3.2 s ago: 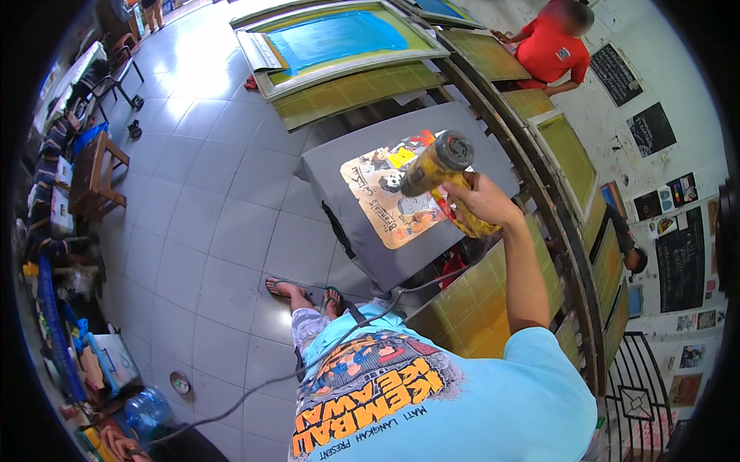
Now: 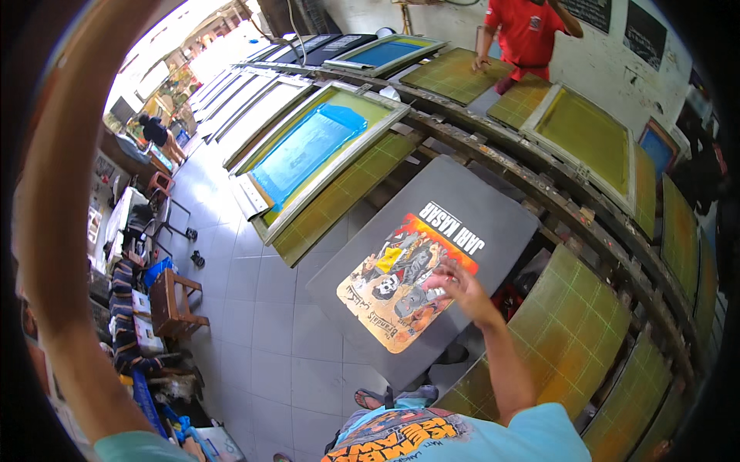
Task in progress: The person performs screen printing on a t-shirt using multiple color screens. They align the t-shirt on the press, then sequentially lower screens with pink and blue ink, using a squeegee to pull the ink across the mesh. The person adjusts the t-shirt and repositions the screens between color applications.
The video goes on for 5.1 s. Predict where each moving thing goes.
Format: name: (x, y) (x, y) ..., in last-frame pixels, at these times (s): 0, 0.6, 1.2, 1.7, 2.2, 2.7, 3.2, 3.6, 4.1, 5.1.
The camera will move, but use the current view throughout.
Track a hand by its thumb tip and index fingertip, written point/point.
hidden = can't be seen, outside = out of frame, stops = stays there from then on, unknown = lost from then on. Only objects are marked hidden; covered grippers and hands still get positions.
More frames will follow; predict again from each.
right hand: (442, 281)/(441, 260) (462, 354)/(495, 338) (464, 351)/(502, 336) (383, 346)/(403, 326) (225, 310)/(223, 297) (201, 256)/(200, 248) (194, 225)/(197, 219) (244, 216)/(245, 221) (225, 185)/(227, 188) (186, 132)/(192, 131)

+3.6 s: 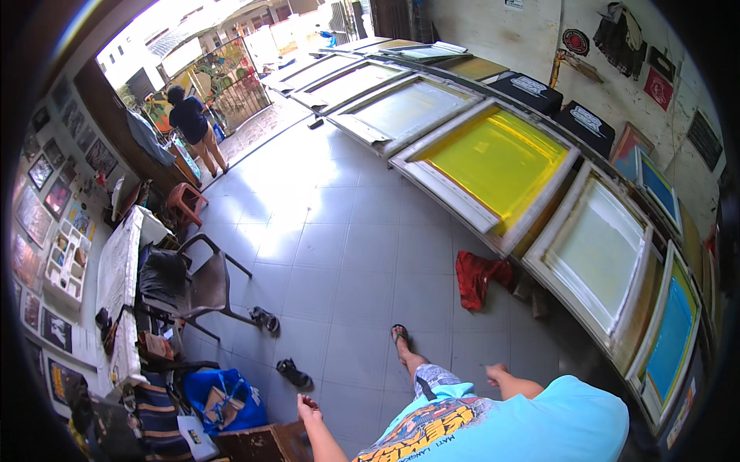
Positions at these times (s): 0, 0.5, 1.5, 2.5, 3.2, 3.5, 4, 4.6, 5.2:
pink ink printing screen: (317, 72) (317, 72) (317, 72) (317, 72) (314, 76) (305, 70) (264, 99) (237, 140) (232, 211)
metal-handled squeegee with pink ink: hidden (287, 88) (287, 88) (287, 88) (283, 89) (271, 81) (248, 102) (235, 138) (238, 181)
left hand: (294, 394)/(300, 394) (298, 365)/(318, 366) (246, 188)/(249, 192) (280, 83)/(281, 86) (294, 76)/(289, 84) (293, 66)/(288, 74) (288, 79)/(287, 86) (275, 112)/(281, 118) (288, 144)/(294, 158)
right hand: (486, 366)/(488, 375) (414, 291)/(423, 299) (284, 142)/(294, 143) (310, 91)/(322, 95) (309, 85)/(313, 100) (287, 85)/(292, 96) (223, 131)/(226, 143) (194, 182)/(200, 195) (189, 256)/(201, 258)

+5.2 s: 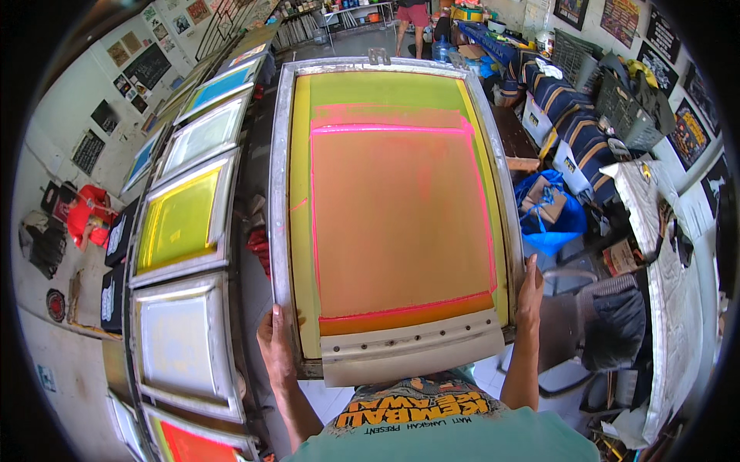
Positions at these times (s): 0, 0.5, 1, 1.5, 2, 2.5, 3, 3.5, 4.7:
pink ink printing screen: (399, 214) (365, 84) (337, 45) (327, 27) (306, 21) (295, 19) (274, 22) (255, 31) (250, 41)
metal-handled squeegee with pink ink: (413, 349) (398, 175) (356, 99) (342, 60) (326, 46) (317, 41) (301, 35) (286, 38) (279, 42)
left hand: (275, 307)/(293, 313) (292, 152)/(307, 166) (286, 87)/(295, 99) (282, 61)/(289, 69) (278, 51)/(285, 55) (277, 41)/(281, 46) (268, 41)/(270, 48) (260, 41)/(259, 48) (263, 44)/(260, 50)
right hand: (534, 259)/(523, 274) (480, 114)/(477, 128) (422, 58)/(424, 69) (388, 33)/(391, 43) (358, 21)/(359, 28) (344, 16)/(347, 23) (311, 14)/(312, 20) (284, 20)/(287, 26) (266, 34)/(271, 37)

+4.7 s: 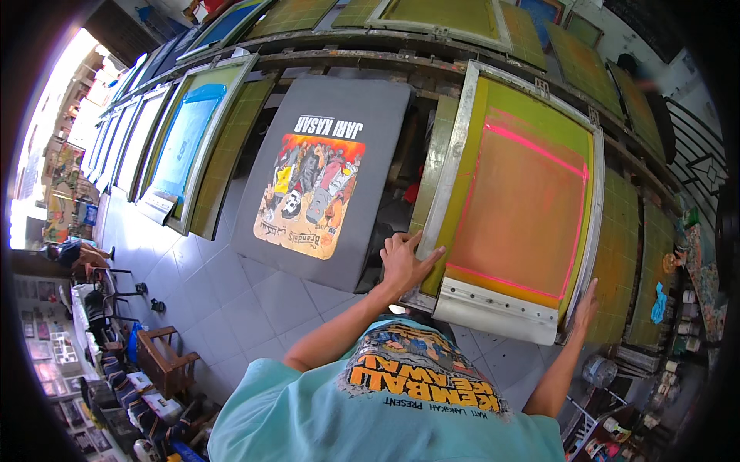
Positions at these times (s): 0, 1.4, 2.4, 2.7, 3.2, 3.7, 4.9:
left hand: (441, 253)/(418, 234) (375, 180)/(360, 150) (350, 163)/(327, 139) (336, 157)/(310, 136) (313, 153)/(290, 134) (316, 154)/(289, 129) unknown
right hand: (591, 280)/(585, 291) (463, 372)/(451, 375) (456, 356)/(445, 362) (455, 354)/(444, 360) (454, 351)/(443, 359) (452, 349)/(441, 357) (451, 340)/(441, 351)

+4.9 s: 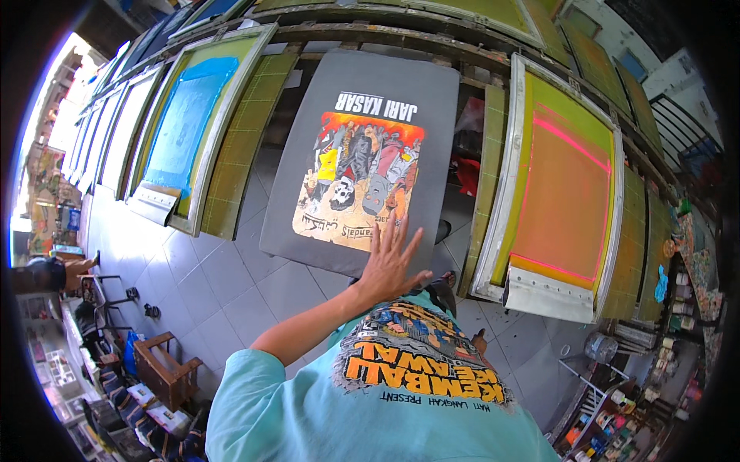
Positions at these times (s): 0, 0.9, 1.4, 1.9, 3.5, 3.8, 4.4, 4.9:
right hand: (482, 324)/(471, 335) (466, 338)/(455, 348) (476, 309)/(467, 318) (465, 326)/(457, 335) (605, 339)/(602, 340) (606, 267)/(602, 265) (610, 263)/(600, 266) (607, 261)/(602, 261)

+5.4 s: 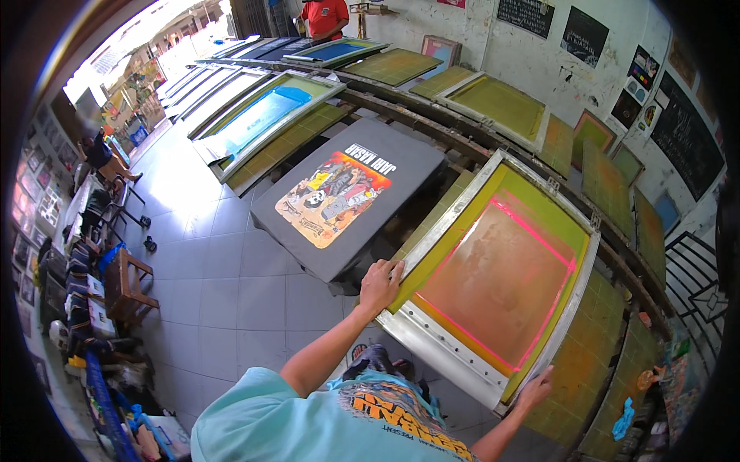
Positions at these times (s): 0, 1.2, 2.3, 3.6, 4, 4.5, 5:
pink ink printing screen: (497, 281) (497, 283) (404, 244) (333, 194) (332, 196) (347, 207) (345, 206)
metal-handled squeegee with pink ink: (446, 352) (444, 353) (350, 340) (272, 254) (272, 254) (266, 243) (271, 220)
left hand: (402, 266)/(398, 264) (403, 263)/(398, 265) (304, 242)/(304, 254) (260, 192)/(257, 201) (266, 200)/(261, 202) (263, 195)/(263, 195) (255, 204)/(260, 200)
right hand: (549, 367)/(538, 373) (550, 364)/(543, 367) (498, 349)/(492, 348) (384, 277)/(389, 289) (361, 271)/(383, 281) (280, 293)/(291, 278) (304, 268)/(311, 254)

